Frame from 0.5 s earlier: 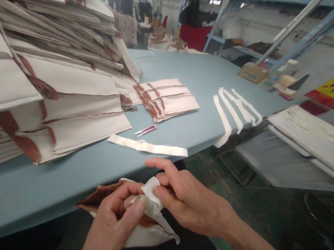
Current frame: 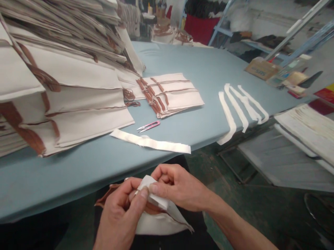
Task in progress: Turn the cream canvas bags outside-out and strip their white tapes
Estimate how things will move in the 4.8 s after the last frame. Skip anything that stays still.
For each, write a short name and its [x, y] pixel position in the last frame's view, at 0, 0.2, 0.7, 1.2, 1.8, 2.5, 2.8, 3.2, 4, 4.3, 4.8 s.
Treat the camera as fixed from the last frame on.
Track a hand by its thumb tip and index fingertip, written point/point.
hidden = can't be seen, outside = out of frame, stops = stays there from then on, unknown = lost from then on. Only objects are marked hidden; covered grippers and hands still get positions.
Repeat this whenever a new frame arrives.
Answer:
cream canvas bag with brown lining: [152, 218] [142, 214] [129, 217] [133, 211] [136, 220] [134, 225] [141, 225] [142, 209] [143, 231] [145, 235] [148, 229]
white fabric tape: [152, 192] [150, 191] [134, 204] [133, 208] [146, 204] [143, 208] [148, 206] [155, 222] [147, 227] [147, 227] [164, 228]
left hand: [153, 186]/[149, 195] [130, 182]/[136, 185] [99, 217]/[110, 234] [118, 220]/[123, 224] [127, 203]/[134, 216] [130, 207]/[136, 220] [138, 203]/[137, 219] [131, 200]/[128, 223] [137, 213]/[139, 232] [141, 221]/[146, 223] [141, 210]/[144, 220]
right hand: [142, 193]/[150, 187] [146, 191]/[157, 196] [130, 200]/[135, 210] [128, 207]/[137, 213] [140, 210]/[154, 216] [138, 211]/[151, 218] [140, 210]/[154, 216] [170, 235]/[184, 249] [131, 219]/[142, 213] [141, 202]/[142, 212] [143, 186]/[141, 193]

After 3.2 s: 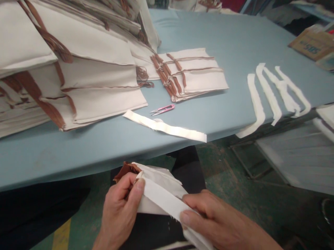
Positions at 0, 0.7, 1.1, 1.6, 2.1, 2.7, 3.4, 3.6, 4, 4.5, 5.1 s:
cream canvas bag with brown lining: [154, 189] [157, 209] [158, 212] [161, 208] [153, 230] [153, 230] [174, 219] [177, 219] [180, 208] [179, 204] [180, 223]
white fabric tape: [167, 202] [161, 206] [160, 206] [177, 210] [169, 236] [168, 233] [166, 229] [169, 227] [169, 216] [166, 205] [181, 232]
left hand: [144, 180]/[140, 198] [150, 192]/[152, 209] [154, 200]/[158, 202] [155, 190]/[157, 199] [138, 197]/[136, 209] [143, 203]/[142, 218] [150, 193]/[153, 206] [152, 189]/[151, 193] [150, 193]/[149, 185] [135, 177]/[157, 164] [150, 174]/[146, 203]
right hand: [181, 216]/[194, 231] [145, 197]/[155, 193] [154, 183]/[155, 191] [158, 168]/[154, 174] [123, 234]/[139, 189] [147, 237]/[166, 202] [162, 194]/[178, 194] [163, 188]/[177, 189] [163, 189]/[171, 188] [144, 156]/[162, 173] [159, 200]/[177, 199]

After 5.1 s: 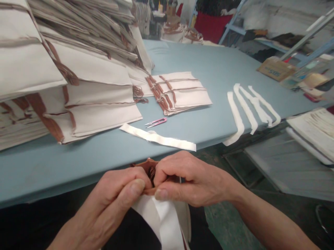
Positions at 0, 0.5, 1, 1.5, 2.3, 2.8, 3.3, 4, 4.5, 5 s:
cream canvas bag with brown lining: [168, 219] [172, 225] [174, 232] [170, 227] [172, 241] [173, 227] [187, 241] [175, 233] [158, 223] [147, 237]
white fabric tape: [169, 226] [163, 231] [161, 232] [154, 236] [155, 248] [155, 233] [176, 244] [155, 242] hidden hidden
left hand: [144, 179]/[140, 207] [153, 198]/[132, 217] [141, 204]/[149, 205] [137, 210]/[132, 235] [150, 214]/[133, 242] [147, 204]/[139, 230] unknown
right hand: [150, 198]/[166, 199] [151, 206]/[162, 208] [158, 192]/[162, 202] [149, 206]/[165, 213] [153, 212]/[161, 220] [153, 212]/[167, 210] [162, 239]/[171, 216] [153, 206]/[164, 207] [160, 172]/[159, 186] [145, 209]/[158, 207]

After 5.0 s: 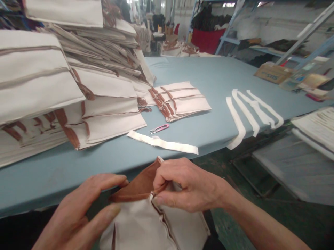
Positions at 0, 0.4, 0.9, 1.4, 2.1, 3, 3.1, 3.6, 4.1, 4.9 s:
cream canvas bag with brown lining: [154, 224] [168, 226] [170, 223] [170, 217] [162, 217] stops
left hand: [127, 202]/[128, 185] [154, 187]/[160, 191] [156, 179]/[152, 196] [160, 179]/[150, 197] [154, 185]/[145, 197] [153, 181]/[147, 194] [153, 181]/[146, 195] [151, 183]/[144, 195] [152, 186]/[144, 200] [156, 180]/[148, 202]
right hand: [152, 201]/[163, 200] [156, 195]/[169, 189] [158, 195]/[166, 188] [157, 191]/[167, 187] [150, 189]/[160, 185] [155, 184]/[161, 185] [154, 187]/[161, 185] [159, 183]/[162, 187] [156, 187]/[162, 187] [154, 190]/[164, 189]

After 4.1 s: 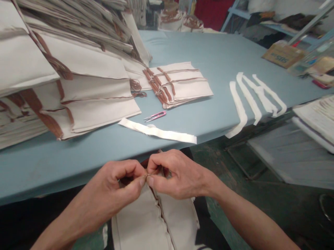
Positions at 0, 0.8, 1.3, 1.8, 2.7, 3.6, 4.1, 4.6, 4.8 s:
cream canvas bag with brown lining: [154, 215] [156, 216] [156, 217] [157, 213] [158, 214] [164, 209] [168, 206] [162, 206] [160, 208]
left hand: [145, 181]/[137, 195] [149, 175]/[140, 197] [148, 180]/[136, 196] unknown
right hand: [149, 181]/[156, 181] [147, 185]/[159, 183] [151, 184]/[157, 185] [153, 176]/[156, 179] [151, 174]/[156, 178] [156, 176]/[160, 177] [153, 175]/[154, 179] [161, 175]/[160, 180] [162, 177]/[158, 183]

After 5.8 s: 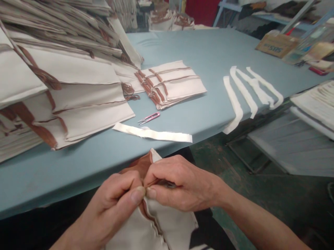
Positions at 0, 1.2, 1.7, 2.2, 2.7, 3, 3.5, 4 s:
cream canvas bag with brown lining: [154, 222] [163, 214] [159, 202] [168, 198] [201, 198] [191, 192] [171, 197] [166, 205]
left hand: [144, 183]/[124, 207] [146, 182]/[140, 218] [136, 175]/[123, 207] unknown
right hand: [146, 191]/[152, 197] [140, 173]/[155, 185] [161, 154]/[157, 169] [163, 170]/[175, 168] [156, 167]/[172, 161] [152, 169]/[169, 167] [150, 176]/[159, 177] [151, 179]/[157, 184]

